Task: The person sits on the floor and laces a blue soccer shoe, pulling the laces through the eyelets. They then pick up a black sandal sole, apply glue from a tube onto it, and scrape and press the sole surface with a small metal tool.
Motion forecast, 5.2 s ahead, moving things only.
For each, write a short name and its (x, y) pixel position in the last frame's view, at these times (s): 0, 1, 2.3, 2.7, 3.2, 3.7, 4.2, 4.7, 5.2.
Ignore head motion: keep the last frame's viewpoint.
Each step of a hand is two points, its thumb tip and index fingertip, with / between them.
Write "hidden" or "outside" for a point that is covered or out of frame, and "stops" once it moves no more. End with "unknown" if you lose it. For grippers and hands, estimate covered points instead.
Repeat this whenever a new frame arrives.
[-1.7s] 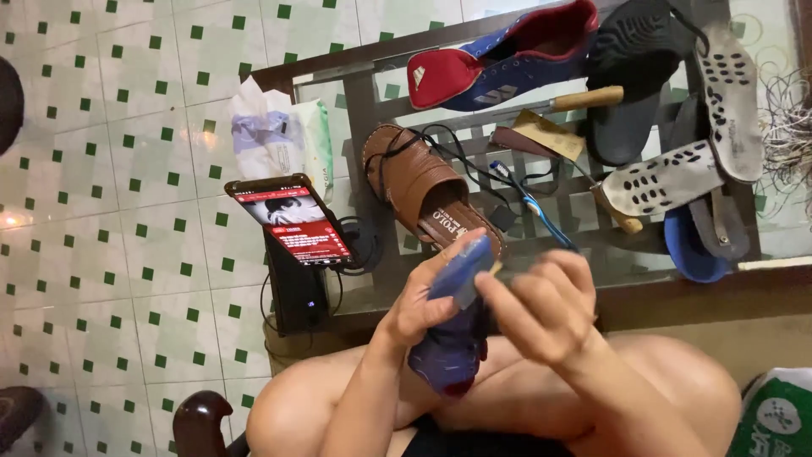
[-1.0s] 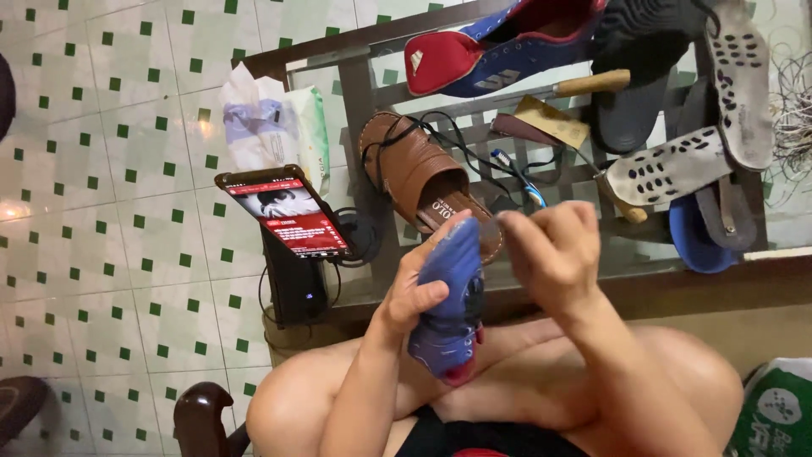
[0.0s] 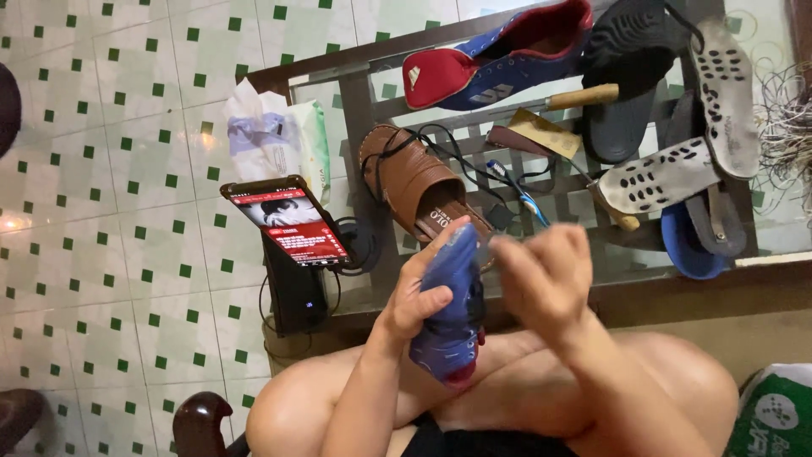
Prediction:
small gray piece of sandpaper: (486, 254) (474, 265) (489, 240) (485, 264) (487, 234) (477, 262) (491, 250) (493, 230) (488, 266)
left hand: (444, 298)/(465, 222) (449, 301)/(467, 222) (475, 292)/(459, 218) (474, 291)/(456, 216) (466, 297)/(460, 217) (448, 298)/(467, 220) (452, 300)/(467, 221) (452, 301)/(468, 224) (466, 304)/(482, 229)
right hand: (505, 245)/(494, 237) (496, 258)/(487, 250) (507, 247)/(497, 236) (507, 252)/(495, 243) (511, 240)/(499, 228) (504, 256)/(492, 247) (509, 246)/(503, 235) (506, 235)/(505, 223) (516, 252)/(508, 244)

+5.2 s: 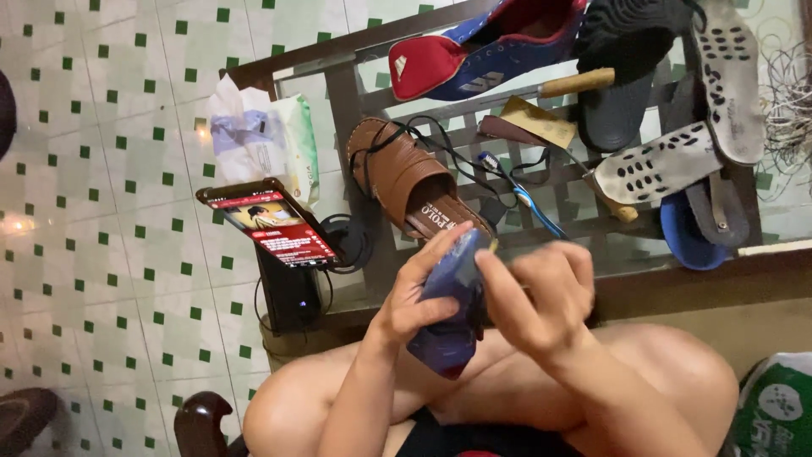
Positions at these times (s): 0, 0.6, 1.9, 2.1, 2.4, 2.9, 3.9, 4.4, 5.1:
small gray piece of sandpaper: (471, 268) (471, 262) (480, 236) (462, 284) (462, 285) (484, 236) (467, 276) (479, 231) (476, 258)
left hand: (451, 307)/(468, 228) (448, 311)/(465, 227) (445, 312)/(459, 226) (440, 311)/(459, 225) (439, 307)/(460, 225) (438, 305)/(453, 222) stops
right hand: (500, 252)/(489, 245) (499, 254)/(485, 246) (499, 239)/(491, 228) (490, 268)/(481, 258) (493, 266)/(482, 257) (503, 243)/(490, 228) (491, 259)/(479, 251) (497, 237)/(485, 226) (490, 252)/(481, 244)

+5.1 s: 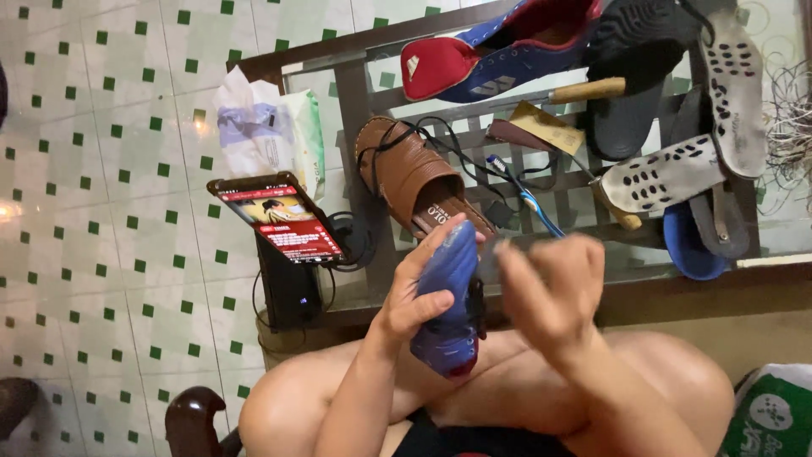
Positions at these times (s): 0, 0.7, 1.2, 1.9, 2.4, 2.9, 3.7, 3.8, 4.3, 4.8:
small gray piece of sandpaper: (490, 260) (472, 266) (475, 278) (466, 274) (478, 280) (462, 287) (470, 252) (480, 246) (472, 253) (469, 279)
left hand: (445, 303)/(462, 221) (430, 295)/(459, 216) (416, 289)/(456, 214) (419, 292)/(461, 215) (417, 285)/(454, 213) (430, 247)/(440, 204) (435, 256)/(437, 208) (434, 254)/(436, 207) (435, 263)/(448, 212) (433, 259)/(446, 208)
right hand: (504, 254)/(496, 246) (494, 270)/(484, 254) (497, 267)/(489, 255) (495, 269)/(480, 258) (498, 265)/(487, 255) (493, 276)/(477, 268) (489, 250)/(477, 243) (500, 242)/(483, 237) (493, 255)/(477, 244) (492, 267)/(480, 255)

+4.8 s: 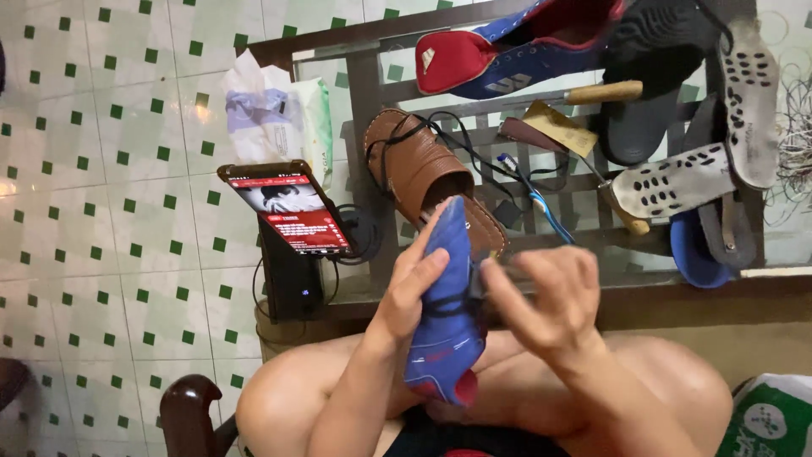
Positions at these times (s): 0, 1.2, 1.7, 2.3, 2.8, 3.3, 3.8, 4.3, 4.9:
blue soccer shoe with black laces: (445, 305) (449, 315) (448, 311) (448, 310) (450, 312) (453, 306) (458, 297) stops
small gray piece of sandpaper: (478, 279) (480, 274) (477, 285) (482, 284) (497, 239) (480, 275) (489, 278) (495, 245) (496, 244)
left hand: (443, 257)/(456, 206) (438, 264)/(462, 213) (435, 266)/(462, 212) (432, 269)/(462, 213) (429, 276)/(464, 214) (438, 284)/(467, 213) (441, 290)/(465, 211) (446, 296)/(469, 215) (446, 296)/(470, 214)
right hand: (501, 267)/(491, 255) (497, 268)/(490, 257) (495, 268)/(493, 262) (505, 264)/(496, 261) (508, 243)/(500, 233) (500, 265)/(491, 255) (509, 269)/(499, 255) (509, 256)/(503, 236) (511, 258)/(502, 241)

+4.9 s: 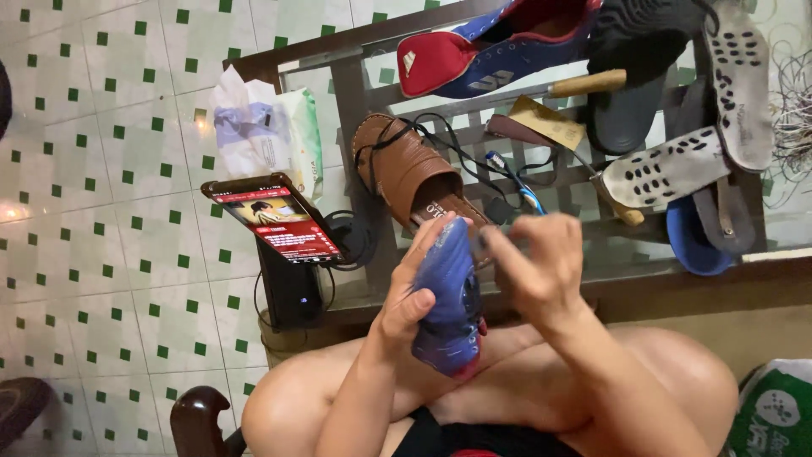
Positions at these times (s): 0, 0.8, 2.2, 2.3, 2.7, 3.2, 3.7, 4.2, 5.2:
blue soccer shoe with black laces: (448, 300) (449, 301) (437, 321) (437, 320) (433, 321) (437, 309) (443, 306) (445, 305) (454, 302)
small gray piece of sandpaper: (481, 244) (472, 278) (473, 284) (465, 298) (474, 246) (471, 286) (480, 253) (474, 260) (482, 251)
left hand: (429, 299)/(454, 215) (428, 302)/(458, 218) (439, 271)/(444, 214) (442, 269)/(444, 214) (438, 281)/(447, 216) (427, 289)/(454, 216) (422, 307)/(454, 223) (426, 308)/(457, 222) (440, 310)/(462, 224)
right hand: (497, 257)/(485, 240) (488, 278)/(482, 259) (495, 258)/(478, 261) (485, 272)/(468, 281) (493, 253)/(483, 242) (487, 271)/(483, 262) (494, 254)/(484, 236) (492, 263)/(482, 248) (498, 254)/(489, 242)

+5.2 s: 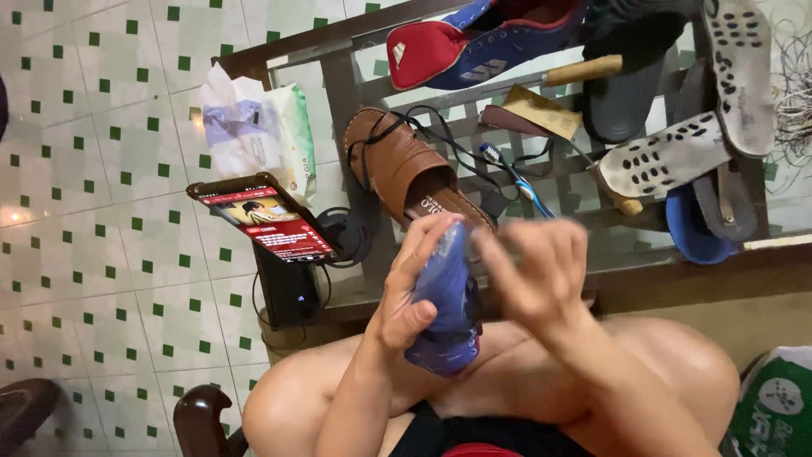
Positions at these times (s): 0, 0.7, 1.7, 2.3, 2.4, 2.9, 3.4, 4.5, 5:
small gray piece of sandpaper: (473, 249) (483, 233) (481, 236) (479, 236) (477, 236) (476, 262) (475, 236) (476, 274) (497, 219)
left hand: (429, 310)/(452, 221) (434, 319)/(455, 226) (428, 317)/(452, 225) (437, 326)/(459, 232) (433, 318)/(456, 225) (411, 283)/(443, 207) (422, 298)/(454, 218) (436, 301)/(459, 220) (440, 306)/(466, 226)
right hand: (489, 251)/(479, 240) (497, 242)/(490, 220) (498, 236)/(487, 219) (491, 244)/(480, 222) (489, 241)/(479, 222) (495, 247)/(487, 246) (490, 238)/(484, 228) (493, 251)/(488, 252) (512, 217)/(508, 210)

